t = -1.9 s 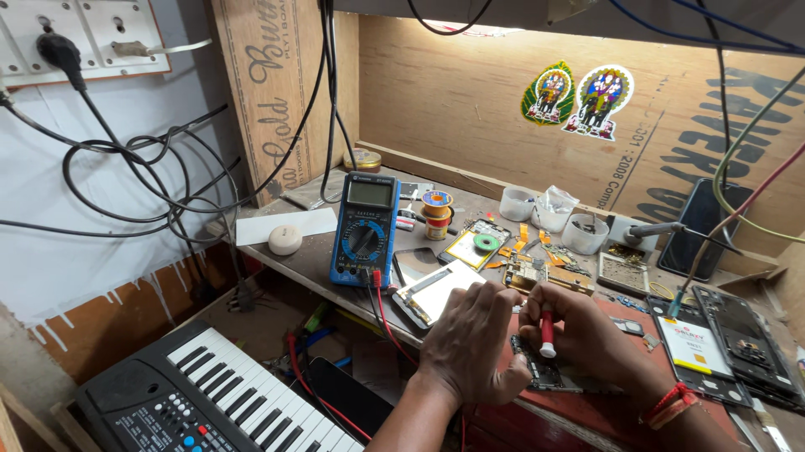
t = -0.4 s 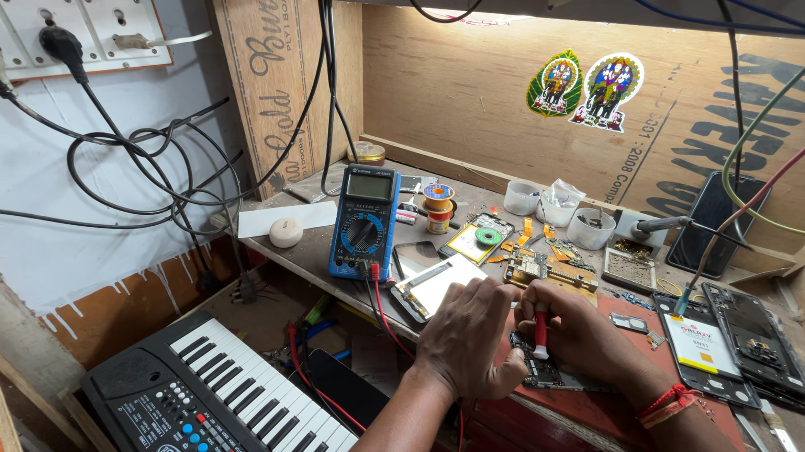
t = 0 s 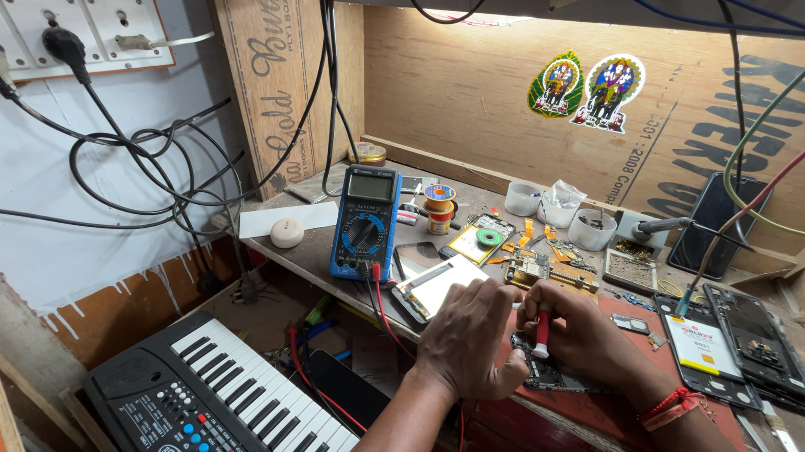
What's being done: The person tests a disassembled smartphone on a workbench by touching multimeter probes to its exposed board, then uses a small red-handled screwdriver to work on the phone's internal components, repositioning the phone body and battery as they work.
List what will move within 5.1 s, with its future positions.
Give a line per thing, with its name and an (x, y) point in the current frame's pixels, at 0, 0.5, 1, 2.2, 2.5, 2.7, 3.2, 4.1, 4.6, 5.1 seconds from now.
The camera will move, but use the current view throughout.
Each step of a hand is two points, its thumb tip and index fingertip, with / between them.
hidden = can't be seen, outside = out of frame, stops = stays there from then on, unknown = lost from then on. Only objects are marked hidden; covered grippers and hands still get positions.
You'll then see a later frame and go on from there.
small red-handled screwdriver: (543, 325) (544, 323) (543, 325) (542, 312) (544, 317) (545, 315) (529, 317) (551, 329) (544, 326) (541, 323)
opened smartphone body with exposed board: (563, 372) (564, 372) (565, 373) (567, 369) (568, 370) (567, 369) (569, 368) (580, 370) (584, 370) (589, 369)
right hand: (526, 335)/(531, 320) (530, 331)/(538, 320) (524, 334)/(534, 323) (536, 322)/(532, 309) (540, 325)/(535, 314) (543, 324)/(536, 310) (533, 320)/(528, 295) (537, 338)/(537, 318) (539, 334)/(517, 312) (537, 329)/(518, 312)

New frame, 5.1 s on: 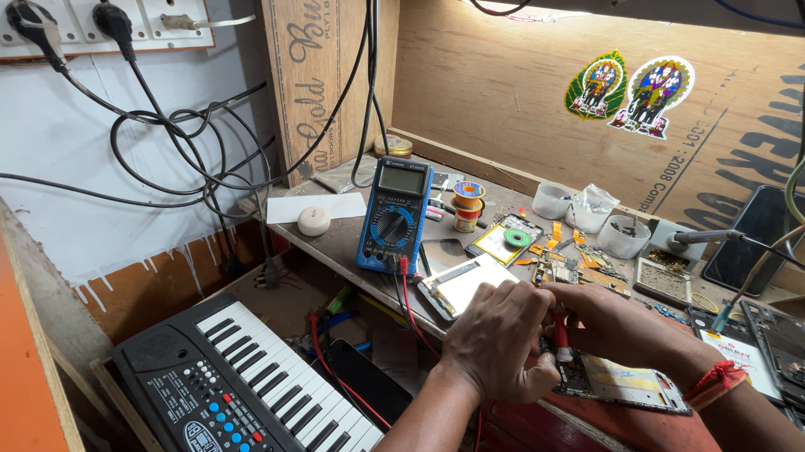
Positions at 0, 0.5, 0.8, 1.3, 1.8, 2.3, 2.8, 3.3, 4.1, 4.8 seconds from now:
small red-handled screwdriver: (561, 329) (561, 326) (571, 308) (604, 280) (578, 284) (571, 283) (569, 284) (563, 286) (545, 287) (544, 286)
opened smartphone body with exposed board: (611, 379) (612, 379) (612, 376) (599, 372) (590, 370) (585, 369) (584, 370) (582, 369) (573, 367) (574, 367)
left hand: (540, 360)/(542, 305) (537, 361)/(540, 305) (539, 360)/(541, 308) (534, 361)/(528, 320) (531, 359)/(517, 338) (528, 358)/(512, 340) (529, 359)/(512, 339) (522, 359)/(509, 339) stops
right hand: (557, 334)/(538, 316) (553, 332)/(532, 307) (558, 312)/(550, 301) (584, 283)/(575, 268) (563, 293)/(582, 243) (553, 296)/(569, 245) (550, 296)/(567, 246) (556, 293)/(563, 241) (551, 294)/(547, 258) (542, 299)/(547, 258)

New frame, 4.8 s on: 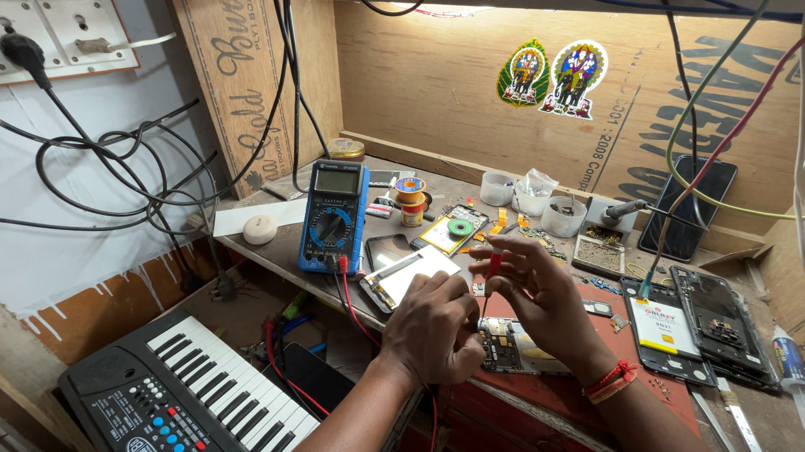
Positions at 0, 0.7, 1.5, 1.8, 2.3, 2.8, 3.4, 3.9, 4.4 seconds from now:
small red-handled screwdriver: (493, 271) (498, 271) (498, 269) (505, 268) (496, 270) (499, 269) (488, 270) (552, 245) (544, 248)
left hand: (472, 343)/(464, 325) (471, 341)/(462, 325) (474, 341)/(463, 324) (474, 343)/(464, 326) (473, 341)/(463, 324) (474, 342)/(464, 324) (474, 342)/(464, 324) (503, 375)/(477, 315) (498, 369)/(469, 316)
right hand: (493, 284)/(493, 244) (493, 280)/(496, 244) (485, 282)/(492, 243) (505, 276)/(508, 240) (495, 283)/(495, 244) (488, 280)/(497, 240) (486, 283)/(483, 242) (538, 245)/(563, 211) (526, 250)/(554, 215)

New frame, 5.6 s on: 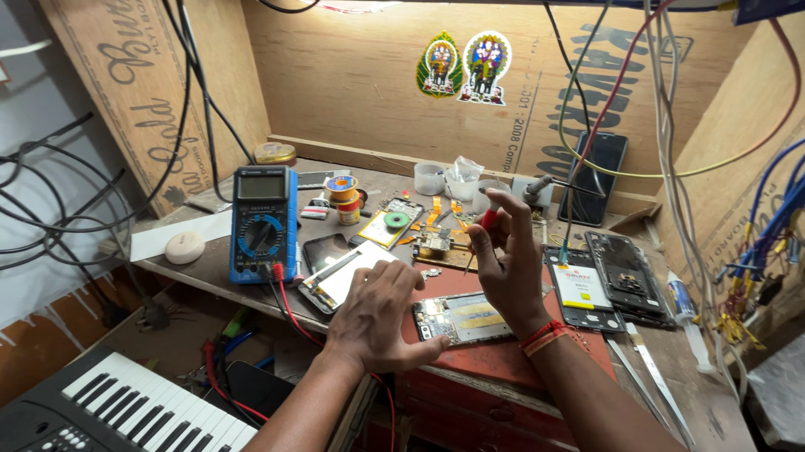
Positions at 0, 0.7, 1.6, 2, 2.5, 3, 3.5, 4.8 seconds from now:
small red-handled screwdriver: (485, 225) (623, 253) (623, 348) (621, 344) (615, 344) (629, 327) (610, 334) (580, 333)
left hand: (443, 343)/(416, 286) (442, 334)/(419, 278) (443, 336)/(422, 279) (446, 351)/(425, 288) (440, 346)/(424, 297) (437, 344)/(423, 296) (437, 344)/(422, 295) (429, 317)/(425, 279)
right hand: (471, 226)/(490, 194) (596, 251)/(593, 241) (604, 356)/(590, 336) (596, 353)/(594, 333) (597, 352)/(598, 330) (608, 332)/(611, 327) (589, 340)/(588, 329) (570, 341)/(566, 325)

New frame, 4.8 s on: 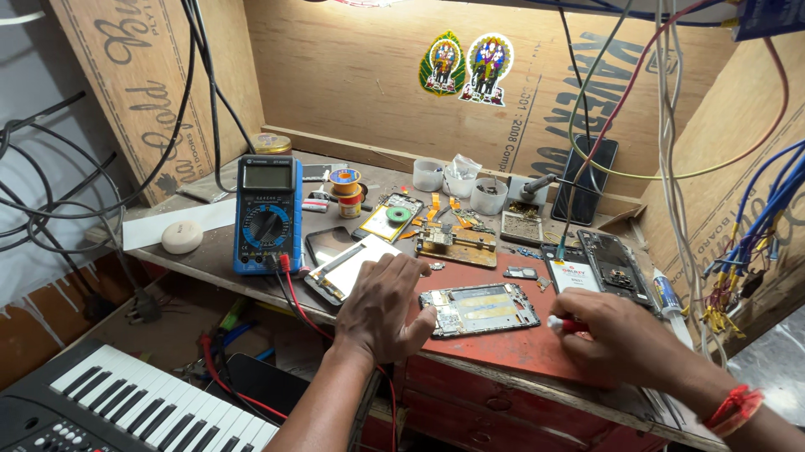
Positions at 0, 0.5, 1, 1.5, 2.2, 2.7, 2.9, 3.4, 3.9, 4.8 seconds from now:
small red-handled screwdriver: (570, 326) (459, 327) (461, 319) (463, 318) (460, 319) (460, 323) (463, 321) (475, 328) (482, 326) (470, 325)
left hand: (428, 310)/(423, 274) (429, 311)/(425, 270) (435, 310)/(427, 270) (431, 309)/(427, 270) (430, 308)/(428, 266) (432, 305)/(428, 267) (432, 307)/(428, 268) (432, 307)/(428, 269) (430, 306)/(425, 295) (430, 303)/(426, 296)
right hand: (560, 334)/(557, 319) (447, 343)/(451, 318) (451, 334)/(457, 320) (454, 332)/(450, 318) (448, 337)/(455, 319) (451, 334)/(451, 319) (452, 333)/(452, 322) (457, 341)/(457, 325) (460, 333)/(463, 319) (458, 332)/(461, 320)

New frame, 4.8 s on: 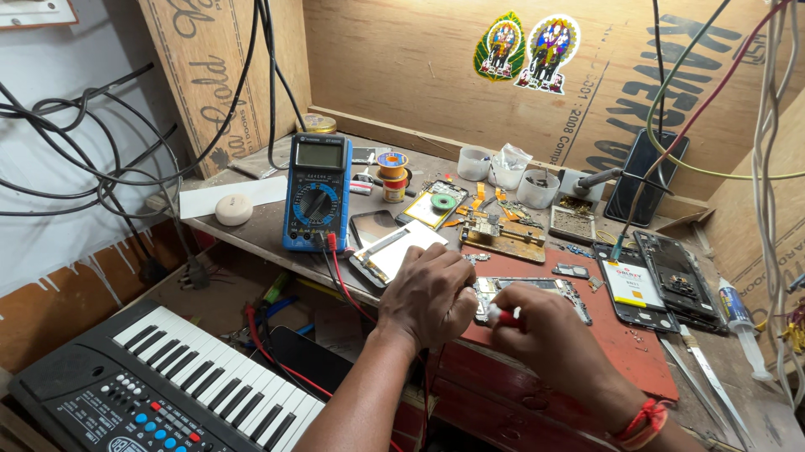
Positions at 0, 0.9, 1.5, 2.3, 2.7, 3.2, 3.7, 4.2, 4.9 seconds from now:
small red-handled screwdriver: (508, 320) (499, 314) (498, 318) (537, 281) (546, 272) (548, 280) (521, 293) (519, 293) (501, 285)
left hand: (469, 294)/(464, 287) (470, 292)/(467, 288) (471, 292)/(467, 289) (469, 293)/(466, 290) (467, 293)/(464, 292) (476, 312)/(465, 279) (475, 309)/(462, 284) (475, 309)/(463, 284) (470, 298)/(462, 285)
right hand: (495, 326)/(498, 314) (497, 331)/(493, 311) (495, 331)/(487, 309) (519, 295)/(510, 290) (536, 279)/(560, 236) (528, 297)/(572, 251) (511, 310)/(541, 269) (510, 310)/(538, 270) (498, 300)/(513, 261)

